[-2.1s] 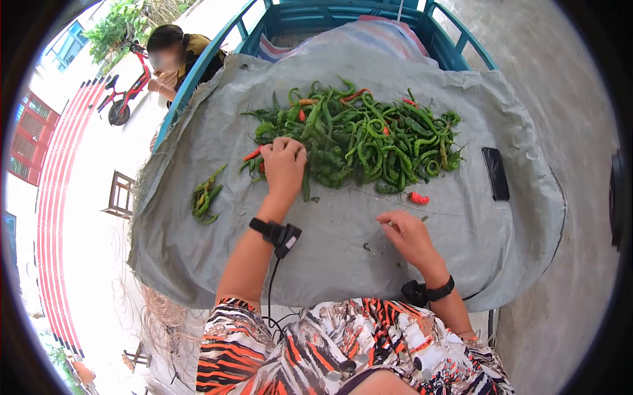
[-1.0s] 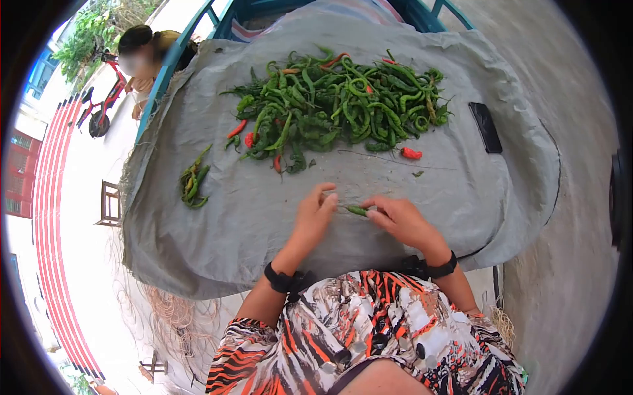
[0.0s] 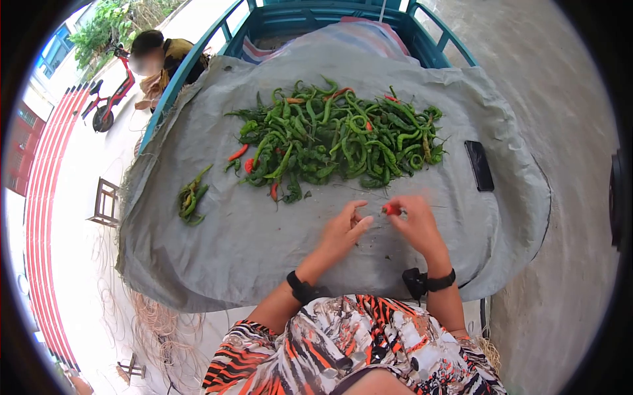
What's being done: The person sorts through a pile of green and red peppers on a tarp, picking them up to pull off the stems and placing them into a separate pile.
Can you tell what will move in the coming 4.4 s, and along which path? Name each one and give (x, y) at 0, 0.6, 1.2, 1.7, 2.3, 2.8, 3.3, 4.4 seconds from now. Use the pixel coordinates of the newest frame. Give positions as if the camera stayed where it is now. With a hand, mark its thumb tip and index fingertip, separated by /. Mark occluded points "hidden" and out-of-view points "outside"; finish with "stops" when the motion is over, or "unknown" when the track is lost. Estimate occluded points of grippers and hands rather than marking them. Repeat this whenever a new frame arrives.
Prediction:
plump red pepper: (392, 209) (337, 203) (294, 139) stops
crinkled green pepper: hidden hidden (255, 165) (346, 237) (310, 171) hidden hidden hidden
left hand: (368, 219)/(368, 213) (318, 184)/(322, 190) (257, 169)/(249, 161) (306, 205)/(304, 191) (301, 180)/(301, 170) (284, 178)/(277, 167) (281, 167)/(279, 159) (287, 169)/(293, 160)
right hand: (393, 218)/(391, 207) (369, 230)/(368, 218) (357, 241)/(354, 230) (364, 221)/(358, 220) (346, 201)/(343, 186) (356, 215)/(355, 211) (344, 210)/(338, 186) (351, 196)/(355, 165)

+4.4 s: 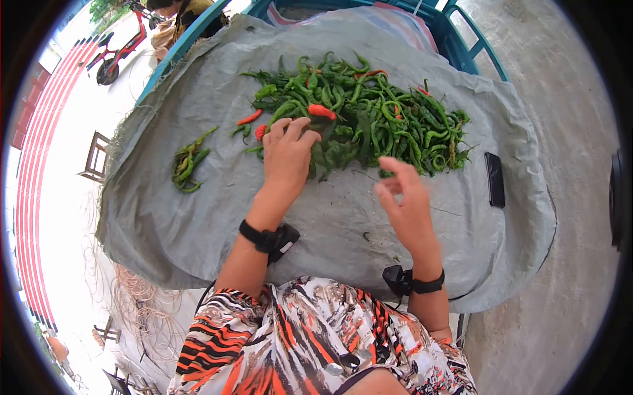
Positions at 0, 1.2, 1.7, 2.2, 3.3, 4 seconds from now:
long twisted green pepper: hidden (358, 202) (394, 180) (394, 201) (375, 224) (370, 161)
stubby dark green pepper: hidden (306, 172) (315, 172) (321, 176) (338, 180) (335, 189)
left hand: (306, 144)/(315, 136) (350, 193)/(349, 187) (315, 180)/(314, 165) (314, 164)/(314, 166) (326, 176)/(327, 177) (325, 182)/(321, 181)
right hand: (379, 188)/(389, 155) (355, 209)/(358, 188) (402, 196)/(395, 184) (401, 225)/(395, 213) (394, 237)/(383, 228) (387, 187)/(381, 171)

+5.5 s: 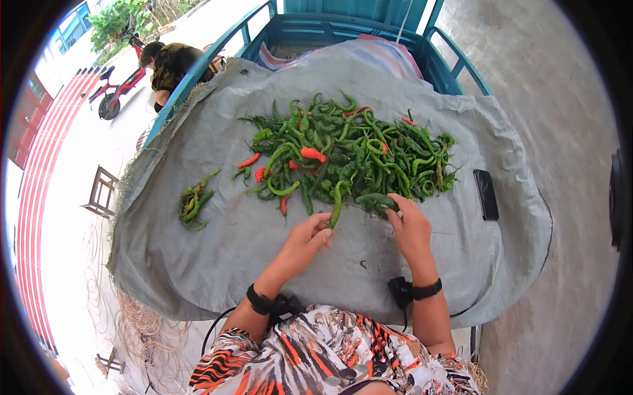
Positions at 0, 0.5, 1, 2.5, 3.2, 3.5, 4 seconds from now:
hooked light green pepper: (337, 203) (348, 230) (357, 249) (334, 157) hidden hidden hidden
thick dark green pepper: (377, 202) (384, 141) hidden hidden hidden hidden hidden
broad dark green pepper: hidden hidden hidden hidden (329, 233) (342, 194) (348, 165)
left hand: (331, 230)/(332, 217) (332, 235)/(335, 234) (320, 228)/(316, 230) (310, 197)/(309, 187) (299, 210)/(292, 201) (311, 226)/(315, 214) (330, 234)/(326, 221)
right hand: (388, 212)/(391, 198) (390, 206)/(404, 173) (362, 260)/(359, 243) (362, 205)/(366, 183) (346, 244)/(341, 233) (356, 210)/(349, 199) (365, 183)/(357, 177)

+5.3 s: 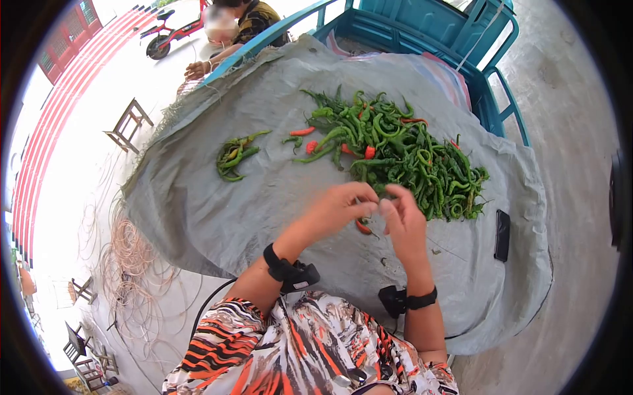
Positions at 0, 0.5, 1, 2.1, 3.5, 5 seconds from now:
bunch of green and orange peppers: hidden hidden (342, 113) (382, 174) (381, 174) hidden
left hand: (373, 208)/(372, 205) (343, 144)/(338, 128) (370, 105)/(351, 101) (374, 198)/(380, 184) (367, 177)/(376, 166) (338, 187)/(354, 178)
right hand: (386, 203)/(385, 193) (426, 180)/(428, 164) (374, 218)/(376, 198) (403, 198)/(395, 191) (399, 199)/(403, 176) (363, 223)/(363, 206)

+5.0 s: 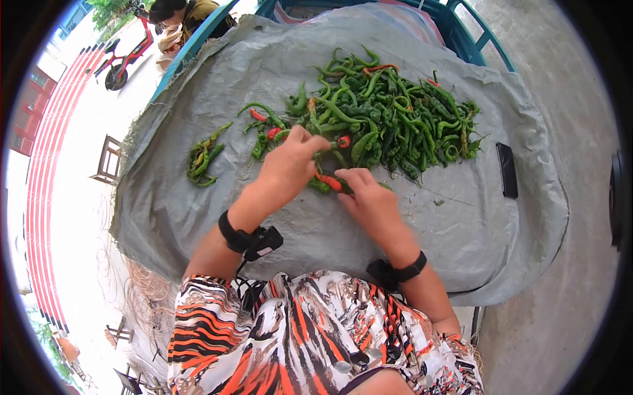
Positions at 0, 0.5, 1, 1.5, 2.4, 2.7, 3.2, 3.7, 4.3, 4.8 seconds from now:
orange-red pepper: (329, 182) (344, 165) (288, 113) stops
long curved red pepper: (381, 67) (381, 67) (381, 67) (381, 67) (381, 67) (381, 67) (381, 67) (381, 67) (391, 75) (399, 83)
left hand: (309, 162)/(323, 148) (332, 181)/(337, 164) (302, 133)/(286, 123) (301, 159)/(288, 147) (324, 197)/(337, 178) (344, 211)/(353, 187) (365, 165)/(377, 128) (378, 86)/(366, 73) (379, 72)/(357, 63) (402, 83)/(375, 86)
right hand: (346, 192)/(341, 175) (356, 182)/(356, 167) (347, 194)/(346, 174) (361, 212)/(355, 201) (409, 233)/(403, 224) (401, 224)/(395, 206) (403, 199)/(398, 184) (420, 212)/(418, 204) stops

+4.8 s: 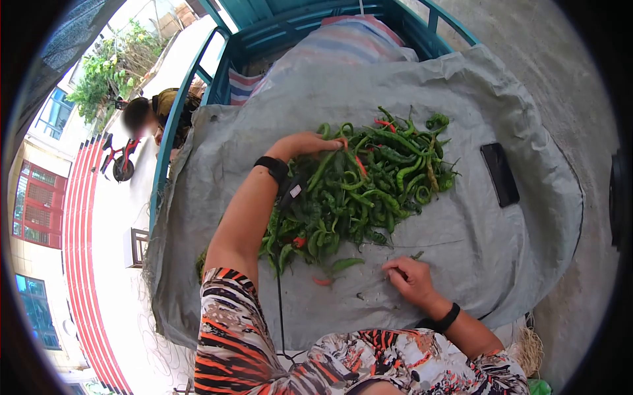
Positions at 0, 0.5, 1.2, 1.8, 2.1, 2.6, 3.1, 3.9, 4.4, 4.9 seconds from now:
long curved red pepper: (343, 142) (369, 187) (330, 193) (358, 250) (328, 228) (272, 262) (272, 262) (272, 262) (272, 262) hidden
long green pepper: hidden (344, 198) (302, 185) (315, 254) (343, 264) (345, 249) hidden hidden hidden hidden
left hand: (343, 146)/(325, 151) (368, 187)/(357, 182) (308, 202)/(299, 194) (300, 248)/(323, 248) (327, 274)/(336, 265) (301, 270)/(294, 247) (342, 254)/(327, 225) (336, 254)/(326, 226) (336, 253)/(326, 226) (300, 245)/(294, 228)
right hand: (390, 273)/(386, 268) (390, 273)/(385, 267) (389, 271)/(385, 266) (392, 250)/(379, 234) (363, 253)/(361, 221) (363, 245)/(358, 233) (410, 127)/(420, 112) (404, 184)/(420, 179) (435, 140)/(433, 125) (437, 135)/(435, 120)

